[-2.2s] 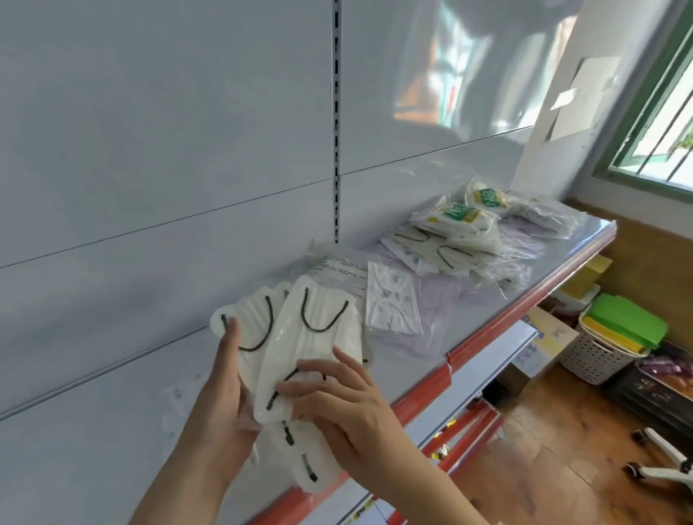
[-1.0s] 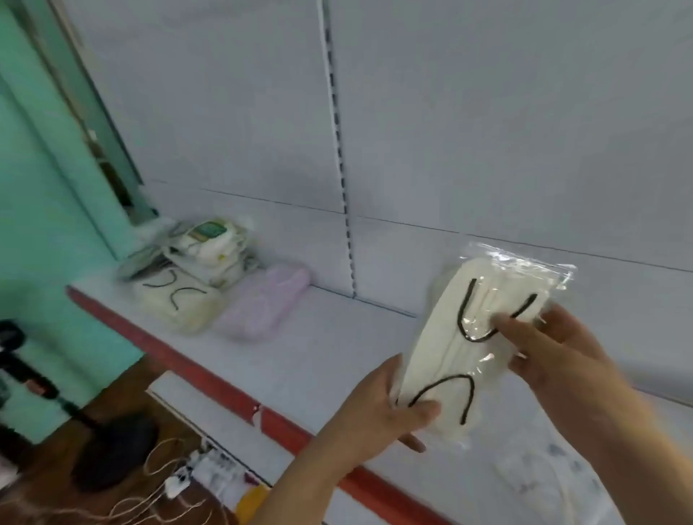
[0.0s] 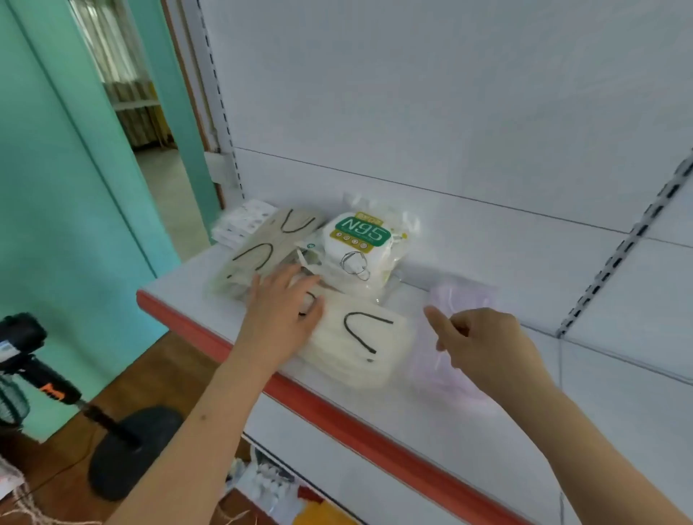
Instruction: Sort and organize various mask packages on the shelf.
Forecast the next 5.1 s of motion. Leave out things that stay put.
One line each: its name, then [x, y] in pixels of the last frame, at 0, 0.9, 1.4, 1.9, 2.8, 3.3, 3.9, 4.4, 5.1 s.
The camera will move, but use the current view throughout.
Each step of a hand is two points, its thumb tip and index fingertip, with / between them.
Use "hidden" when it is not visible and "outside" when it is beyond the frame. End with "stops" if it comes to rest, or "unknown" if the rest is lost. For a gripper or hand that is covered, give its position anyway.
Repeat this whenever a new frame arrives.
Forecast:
N95 mask pack: outside outside outside outside [394, 200] [373, 207] hidden hidden hidden
left hand: [324, 295]/[318, 282] outside outside outside [349, 213]/[339, 197] [474, 226]/[461, 203] outside unknown
right hand: [432, 305]/[449, 353] outside outside outside [426, 203]/[426, 217] [548, 234]/[537, 238] unknown

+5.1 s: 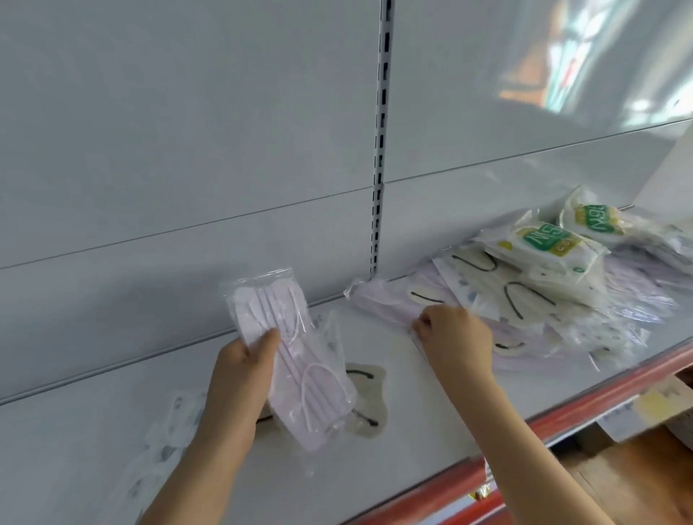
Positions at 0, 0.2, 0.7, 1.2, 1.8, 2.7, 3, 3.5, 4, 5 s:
bunch of purple mask packets: [292, 363] [332, 361] [311, 373] [325, 380] [320, 364] [329, 375] [344, 381] [354, 363] [382, 341] [407, 357]
left hand: [275, 329]/[281, 354] [296, 318]/[322, 332] [306, 352]/[306, 340] [317, 355]/[325, 354] [313, 345]/[311, 340] [324, 367]/[328, 352] [340, 376]/[346, 356] [353, 354]/[360, 337] [372, 336]/[378, 312] [406, 353]/[408, 335]
right hand: [426, 320]/[432, 334] [375, 324]/[378, 333] [414, 417]/[412, 367] [412, 393]/[422, 384] [420, 285]/[433, 272] [438, 328]/[434, 316] [518, 336]/[551, 309] [472, 326]/[469, 338] [615, 296]/[615, 303] [528, 307]/[527, 308]

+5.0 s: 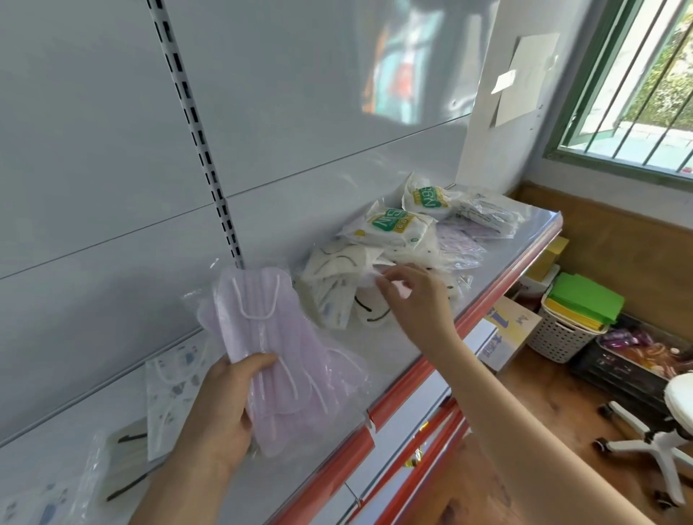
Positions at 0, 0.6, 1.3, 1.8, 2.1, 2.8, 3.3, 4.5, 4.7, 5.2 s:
bunch of purple mask packets: [276, 357] [105, 394] [94, 464] [120, 421] [199, 380] [414, 248] [413, 241] [416, 259] [427, 261] [426, 251]
left hand: [278, 353]/[279, 336] [123, 394]/[114, 393] [96, 455]/[103, 415] [100, 404]/[110, 394] [214, 367]/[213, 349] [415, 240]/[407, 231] [415, 235]/[402, 223] [413, 247]/[394, 235] [415, 246]/[404, 236] [420, 234]/[409, 226]
right hand: [379, 281]/[379, 282] [328, 257]/[327, 273] [127, 457]/[166, 383] [136, 381]/[158, 369] [236, 351]/[213, 323] [444, 226]/[450, 230] [484, 200]/[493, 180] [462, 228]/[463, 230] [489, 188]/[493, 184] [471, 223]/[483, 191]

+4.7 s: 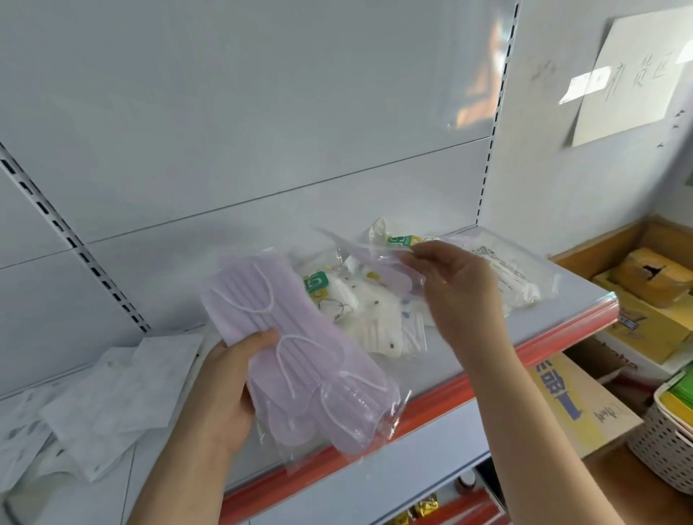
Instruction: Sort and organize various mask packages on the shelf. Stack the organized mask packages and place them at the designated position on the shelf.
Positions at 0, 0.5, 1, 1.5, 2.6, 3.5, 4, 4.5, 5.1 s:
bunch of purple mask packets: [298, 352] [300, 340] [306, 305] [309, 310] [341, 289] [366, 281] [360, 273] [344, 265] outside
white mask pack with black text: [507, 276] [473, 274] hidden hidden hidden [340, 335] stops
left hand: [274, 330]/[278, 311] [295, 312]/[293, 298] [300, 273]/[298, 261] [308, 275]/[300, 264] [325, 259]/[316, 254] [360, 245]/[351, 242] [354, 239]/[340, 232] [336, 215]/[348, 215] outside
right hand: [403, 262]/[401, 259] [433, 294]/[473, 247] [392, 277]/[391, 263] [479, 241]/[482, 234] [454, 286]/[473, 289] [391, 250]/[395, 226] [507, 260]/[516, 256] [338, 269]/[364, 198] outside

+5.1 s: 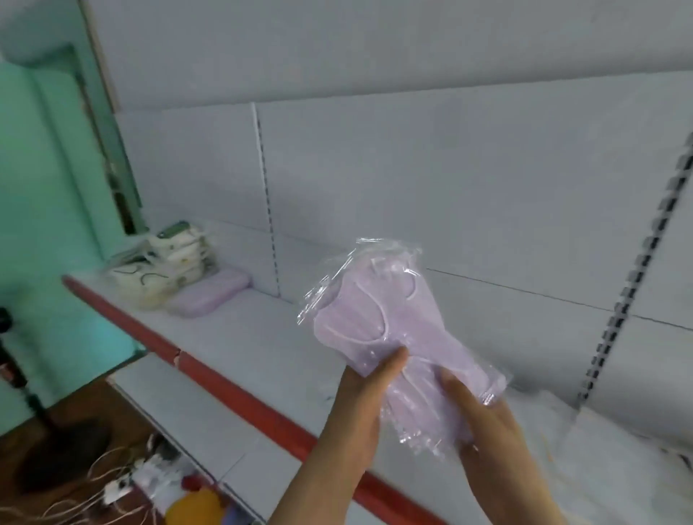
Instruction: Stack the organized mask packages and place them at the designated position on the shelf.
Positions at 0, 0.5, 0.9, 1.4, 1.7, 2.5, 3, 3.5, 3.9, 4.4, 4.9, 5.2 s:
bunch of purple mask packets: [401, 346] [277, 316] [255, 340] [239, 323] [247, 324] [248, 314] stops
blue-patterned white mask packets: hidden hidden hidden hidden hidden [330, 376] [344, 371] [380, 368] [408, 369] [417, 368] [401, 358] [391, 356]
patterned white mask packet: hidden hidden hidden hidden hidden [388, 361] [430, 377] [444, 351] [417, 373] [423, 365] hidden hidden
grey mask with black loops: hidden hidden hidden hidden hidden hidden hidden hidden hidden [503, 380] [435, 414] [438, 405]
bunch of blue-dotted mask packets: [571, 450] [571, 450] [571, 450] [571, 450] [571, 450] [571, 450] [571, 450] [571, 450] [558, 439] [606, 401] [518, 405] [543, 425]
left hand: [412, 354]/[401, 329] [196, 318]/[192, 305] [208, 322]/[201, 297] [183, 300]/[175, 282] [192, 292]/[203, 300] [278, 326]/[286, 318] [348, 384]/[334, 375] [385, 349]/[393, 355] [410, 364]/[416, 363] [416, 355]/[429, 361] [418, 369]/[428, 367] [404, 353]/[408, 357]
right hand: [436, 397]/[423, 371] [269, 317]/[275, 303] [249, 319]/[250, 294] [241, 290]/[271, 292] [241, 297]/[268, 296] [338, 364]/[352, 369] [437, 394]/[468, 408] [467, 387]/[464, 388] [470, 399]/[520, 395] [519, 396]/[514, 385] [461, 386]/[467, 392] [484, 401]/[496, 392]

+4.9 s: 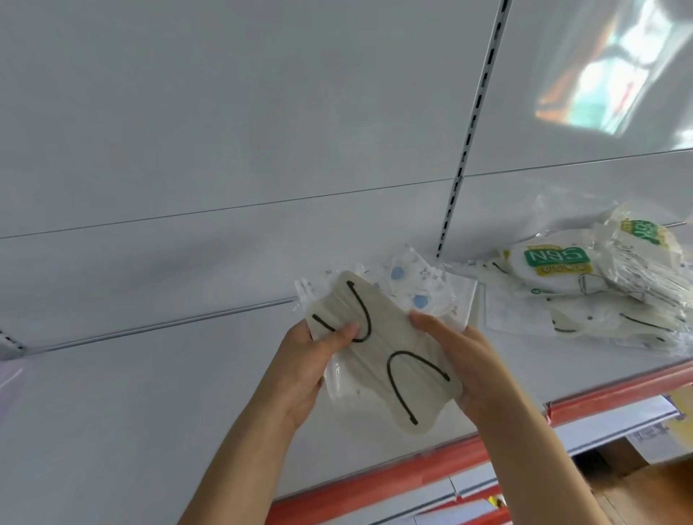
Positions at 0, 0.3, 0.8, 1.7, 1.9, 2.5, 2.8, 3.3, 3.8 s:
blue-patterned white mask packets: [330, 325] [311, 328] [194, 315] [284, 323] [322, 331] [371, 348] [424, 311] [518, 288] [433, 254]
N95 mask pack: [556, 263] [556, 263] [556, 263] [556, 263] [556, 263] [556, 263] [556, 263] [556, 263] [494, 259]
grey mask with black loops: [381, 352] [371, 340] [280, 355] stops
bunch of blue-dotted mask packets: [422, 292] [442, 297] [434, 295] [366, 299] [370, 319] hidden hidden hidden hidden
left hand: [356, 325]/[356, 313] [321, 315]/[324, 315] [168, 296]/[178, 316] [259, 305]/[279, 294] [291, 310]/[301, 305] [358, 324]/[362, 321] [408, 287]/[411, 286] [514, 252]/[499, 267] [424, 257]/[416, 241]
right hand: [411, 315]/[406, 314] [430, 314]/[427, 298] [423, 299]/[428, 288] [364, 298]/[358, 292] [363, 302]/[351, 308] [476, 314]/[498, 303] [519, 316]/[520, 316] [522, 252]/[521, 247] [503, 268]/[493, 257]

